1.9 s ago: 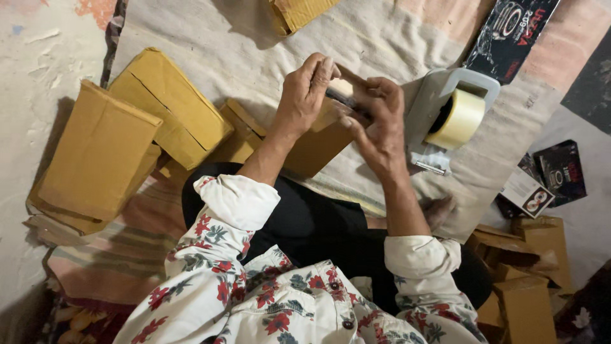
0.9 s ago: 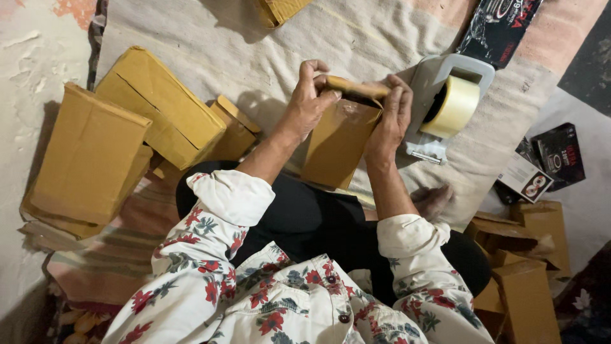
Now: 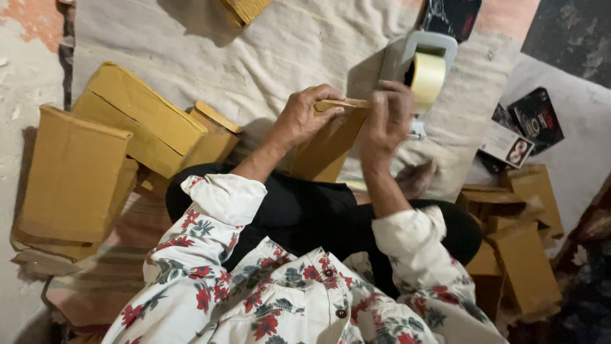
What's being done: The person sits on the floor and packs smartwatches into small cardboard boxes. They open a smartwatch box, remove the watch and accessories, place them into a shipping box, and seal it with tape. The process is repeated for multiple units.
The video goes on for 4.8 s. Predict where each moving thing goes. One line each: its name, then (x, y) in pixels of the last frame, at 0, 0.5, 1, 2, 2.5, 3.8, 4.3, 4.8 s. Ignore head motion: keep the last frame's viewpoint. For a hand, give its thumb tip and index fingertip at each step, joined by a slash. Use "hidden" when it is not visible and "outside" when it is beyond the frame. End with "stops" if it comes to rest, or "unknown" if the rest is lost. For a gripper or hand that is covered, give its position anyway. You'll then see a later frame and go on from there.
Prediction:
small brown cardboard shipping box: (329, 141) (328, 138) (331, 148) (329, 150) (299, 138) (226, 336) (244, 340) outside
strip of clear tape: hidden (405, 128) (396, 106) (366, 117) (317, 129) outside outside outside
left hand: (339, 110)/(339, 98) (336, 107)/(338, 94) (350, 115)/(353, 103) (348, 108)/(353, 96) (286, 101)/(267, 85) outside outside outside
right hand: (381, 104)/(384, 104) (378, 126)/(425, 131) (404, 105)/(405, 102) (375, 120)/(372, 126) (343, 153)/(341, 162) (241, 339)/(257, 341) (253, 338)/(267, 331) (257, 331)/(274, 327)

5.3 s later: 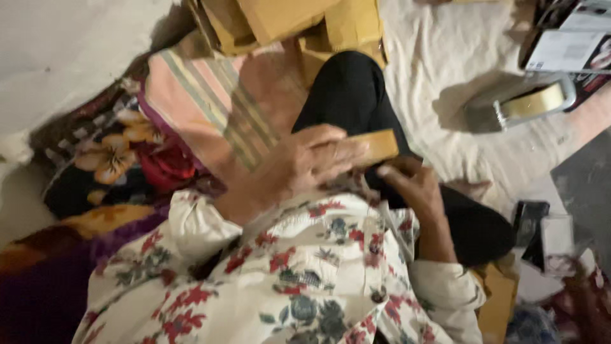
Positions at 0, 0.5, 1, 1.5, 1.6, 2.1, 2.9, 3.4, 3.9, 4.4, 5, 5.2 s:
small brown cardboard shipping box: (368, 153) (372, 145) (366, 142) (356, 134) (357, 135) (366, 143) (355, 158) (388, 153) (423, 146) (412, 126) (440, 116) (469, 139)
strip of clear tape: hidden hidden hidden hidden hidden hidden hidden hidden (459, 119) (437, 90) (478, 79) (503, 114)
left hand: (344, 178)/(361, 149) (370, 176)/(370, 120) (381, 162)/(346, 135) (379, 153)/(351, 125) (381, 150)/(354, 121) (390, 146)/(369, 116) (384, 148)/(375, 113) (405, 135)/(397, 118) (407, 157)/(395, 147) (396, 142)/(388, 137) (396, 122)/(394, 104) (379, 90)/(381, 81)
right hand: (373, 167)/(384, 155) (355, 148)/(379, 129) (343, 151)/(356, 141) (347, 146)/(356, 139) (343, 149)/(353, 149) (352, 146)/(363, 135) (383, 131)/(388, 113) (430, 125)/(426, 121) (449, 134)/(445, 127) (391, 159)/(394, 152) (422, 164)/(412, 161) (461, 182)/(443, 187)

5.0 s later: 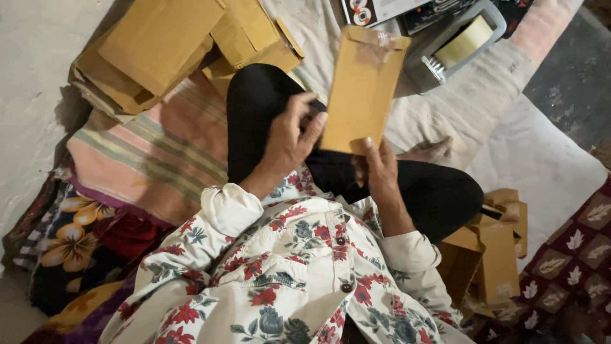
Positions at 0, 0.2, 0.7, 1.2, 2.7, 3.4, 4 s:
small brown cardboard shipping box: (364, 91) (402, 98) (585, 165) hidden hidden hidden hidden
black smartwatch box lid: (374, 10) (374, 10) (374, 10) (374, 10) outside (387, 30) (375, 15)
white smartwatch box tray with watch and accessories: (374, 10) (374, 10) (374, 10) (374, 10) outside (387, 30) (380, 13)
strip of clear tape: (380, 43) (420, 63) hidden hidden hidden hidden hidden
left hand: (320, 118)/(312, 101) (290, 95)/(287, 88) (290, 95)/(287, 95) (297, 86)/(294, 84) (355, 24)/outside (363, 46)/(354, 25) (370, 26)/(352, 30)
right hand: (367, 141)/(360, 141) (412, 141)/(400, 151) (586, 172)/(563, 171) (512, 127)/(495, 124) (372, 79)/(380, 72) (381, 58)/(381, 52) (357, 51)/(354, 42)

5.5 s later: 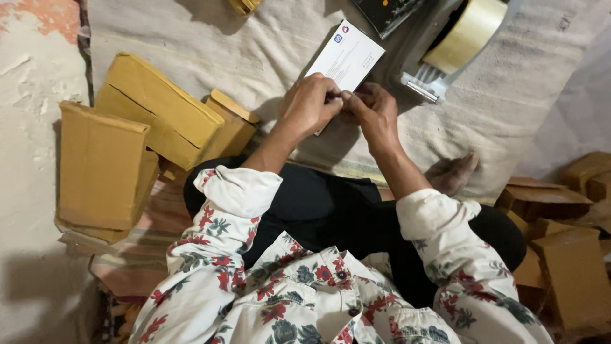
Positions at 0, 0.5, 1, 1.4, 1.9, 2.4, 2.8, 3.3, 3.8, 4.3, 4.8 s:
black smartwatch box lid: (339, 72) (339, 68) (356, 60) (358, 78) (342, 58) (362, 78) (342, 67) (282, 31) (296, 53) stops
white smartwatch box tray with watch and accessories: (339, 72) (335, 69) (348, 60) (354, 77) (344, 58) (360, 78) (356, 81) (355, 73) (387, 49) (383, 61) (383, 82)
left hand: (339, 101)/(335, 90) (321, 53)/(322, 43) (336, 62)/outside (325, 97)/(322, 83) (337, 77)/(327, 67) (349, 104)/(337, 88) (339, 89)/(323, 76) (281, 57)/(255, 9) (324, 60)/(350, 62) (313, 53)/(335, 78) (320, 54)/(325, 89)
right hand: (348, 93)/(356, 85) (363, 86)/(364, 68) (383, 78)/(385, 57) (344, 99)/(353, 89) (354, 86)/(350, 69) (360, 87)/(351, 82) (381, 93)/(371, 90) (370, 82)/(363, 80) (374, 78)/(409, 59) (325, 123)/(359, 57) (331, 109)/(359, 46)

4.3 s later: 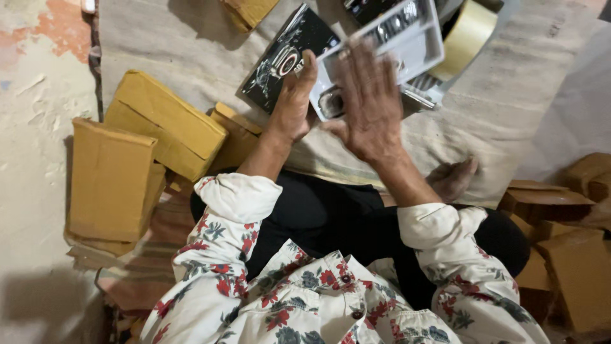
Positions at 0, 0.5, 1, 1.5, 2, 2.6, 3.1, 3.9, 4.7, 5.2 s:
white smartwatch box tray with watch and accessories: (377, 59) (379, 80) (340, 75) (350, 117) (351, 89) (351, 90) (351, 91) (348, 91) (350, 74) (354, 74)
left hand: (307, 54)/(331, 78) (315, 55)/(321, 90) (319, 55)/(327, 60) (356, 92)/(344, 95) (296, 45)/(308, 70) (303, 46)/(307, 77) (295, 42)/(300, 80) (295, 42)/(302, 78) (280, 35)/(288, 43) (273, 35)/(285, 28)
right hand: (323, 122)/(354, 57) (327, 109)/(353, 45) (354, 100)/(360, 108) (376, 82)/(391, 80) (417, 68)/(398, 82) (431, 60)/(413, 79) (428, 58)/(409, 82) (426, 60)/(411, 86) (381, 99)/(378, 95) (382, 98)/(377, 90)

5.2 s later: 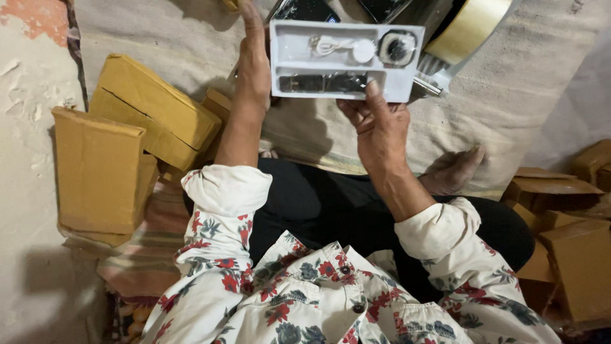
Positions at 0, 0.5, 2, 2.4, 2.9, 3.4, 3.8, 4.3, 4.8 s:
black smartwatch box lid: (301, 11) (287, 32) (357, 49) (383, 55) (398, 49) (423, 35) (471, 27) (478, 22) (486, 29)
white smartwatch box tray with watch and accessories: (344, 61) (367, 63) (356, 52) (384, 58) (398, 51) (423, 38) (471, 30) (478, 25) (487, 32)
yellow cardboard box with center seam: (156, 111) (156, 111) (156, 111) (156, 111) (145, 109) (204, 65) (292, 48) (299, 48) (298, 49)
plain brown cardboard box: (97, 172) (97, 172) (97, 172) (97, 172) (112, 225) (147, 224) stops
left hand: (257, 20)/(271, 12) (278, 61)/(254, 1) (349, 94)/(360, 21) (111, 66)/(72, 52) (170, 100)/(86, 85) (177, 55)/(164, 29) (249, 51)/(221, 39) (290, 66)/(277, 22) (281, 52)/(258, 13)
right hand: (373, 86)/(368, 77) (399, 77)/(390, 79) (381, 77)/(376, 65) (403, 69)/(403, 71) (406, 69)/(409, 62) (434, 62)/(434, 56) (494, 51)/(483, 42) (504, 44)/(494, 37) (511, 42)/(502, 34)

